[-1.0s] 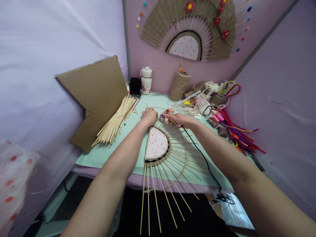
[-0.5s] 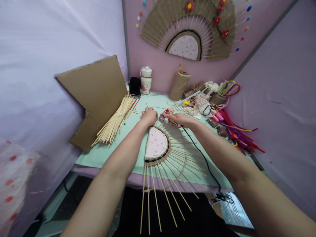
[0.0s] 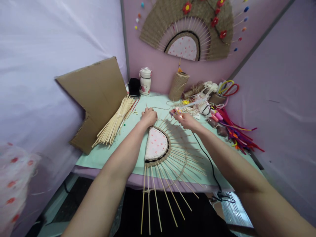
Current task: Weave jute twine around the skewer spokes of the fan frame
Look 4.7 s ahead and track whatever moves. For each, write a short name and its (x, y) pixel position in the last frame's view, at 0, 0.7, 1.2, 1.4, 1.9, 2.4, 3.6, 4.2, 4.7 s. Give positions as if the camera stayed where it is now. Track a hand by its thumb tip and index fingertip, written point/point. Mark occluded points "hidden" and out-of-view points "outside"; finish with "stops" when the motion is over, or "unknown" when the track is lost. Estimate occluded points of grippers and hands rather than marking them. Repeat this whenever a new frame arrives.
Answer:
floral patterned hot glue gun: (177, 114) (210, 138) (209, 134) stops
left hand: (155, 117)/(157, 119) (155, 117)/(156, 117) (155, 117)/(157, 117) (156, 118)/(157, 116) (155, 117)/(157, 117) (156, 117)/(157, 117) (150, 112)/(147, 114) (154, 115)/(149, 122) (151, 112)/(151, 113)
right hand: (173, 116)/(177, 123) (210, 143)/(213, 135) (171, 125)/(167, 121) (167, 120)/(163, 118) (166, 117)/(160, 115) (165, 118)/(159, 117) (162, 117)/(157, 115) stops

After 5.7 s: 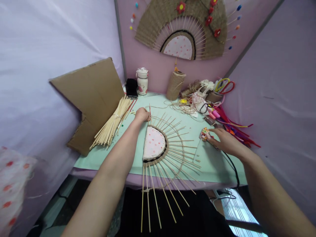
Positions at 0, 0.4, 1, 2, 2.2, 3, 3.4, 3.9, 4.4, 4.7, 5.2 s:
floral patterned hot glue gun: (206, 135) (208, 137) (215, 121) (165, 111) (166, 112) (165, 114) (164, 114) (164, 115) (165, 114) (168, 113) (208, 131)
right hand: (208, 137)/(206, 130) (207, 145)/(212, 135) (213, 124)/(211, 128) (165, 111)/(164, 117) (165, 111)/(165, 117) (164, 113)/(164, 120) (164, 113)/(164, 120) (163, 114)/(164, 121) (162, 113)/(165, 120) (165, 113)/(168, 121) (207, 135)/(208, 134)

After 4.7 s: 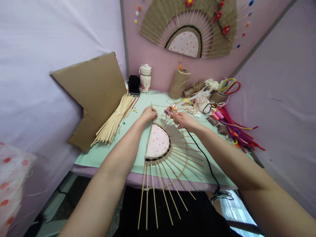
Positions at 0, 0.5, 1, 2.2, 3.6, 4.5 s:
floral patterned hot glue gun: (172, 111) (213, 131) (216, 138) (218, 137) stops
left hand: (155, 115)/(157, 114) (155, 113)/(156, 111) (155, 110)/(155, 110) (153, 109)/(154, 108) unknown
right hand: (168, 112)/(171, 120) (210, 135)/(211, 135) (216, 141)/(219, 133) (157, 124)/(158, 119) (159, 110)/(158, 113) (157, 111)/(158, 112)

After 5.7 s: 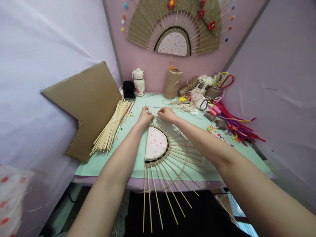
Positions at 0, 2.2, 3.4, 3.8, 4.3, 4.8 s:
floral patterned hot glue gun: (215, 132) hidden (167, 115) stops

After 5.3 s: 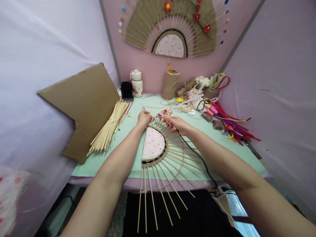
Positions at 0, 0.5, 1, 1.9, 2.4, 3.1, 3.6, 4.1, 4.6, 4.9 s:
floral patterned hot glue gun: (165, 116) (174, 113) (207, 129) (207, 114) (158, 110) (155, 112) stops
right hand: (162, 116)/(164, 122) (172, 116)/(173, 122) (207, 133)/(207, 128) (203, 119)/(202, 121) (157, 111)/(160, 116) (154, 113)/(158, 119) stops

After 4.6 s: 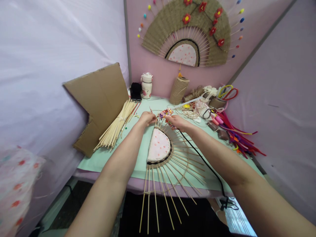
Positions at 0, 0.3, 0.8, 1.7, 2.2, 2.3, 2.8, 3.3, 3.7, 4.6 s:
floral patterned hot glue gun: (166, 115) (166, 115) (185, 126) (210, 140) (214, 139) (214, 139) (214, 139) (214, 139) (215, 140) (218, 141)
left hand: (157, 118)/(156, 115) (158, 117)/(156, 115) (158, 117)/(156, 115) (157, 116)/(154, 115) (158, 115)/(154, 114) (158, 114)/(154, 114) (160, 113)/(156, 114) (160, 116)/(156, 116) (160, 115)/(157, 115) (147, 111)/(144, 115)

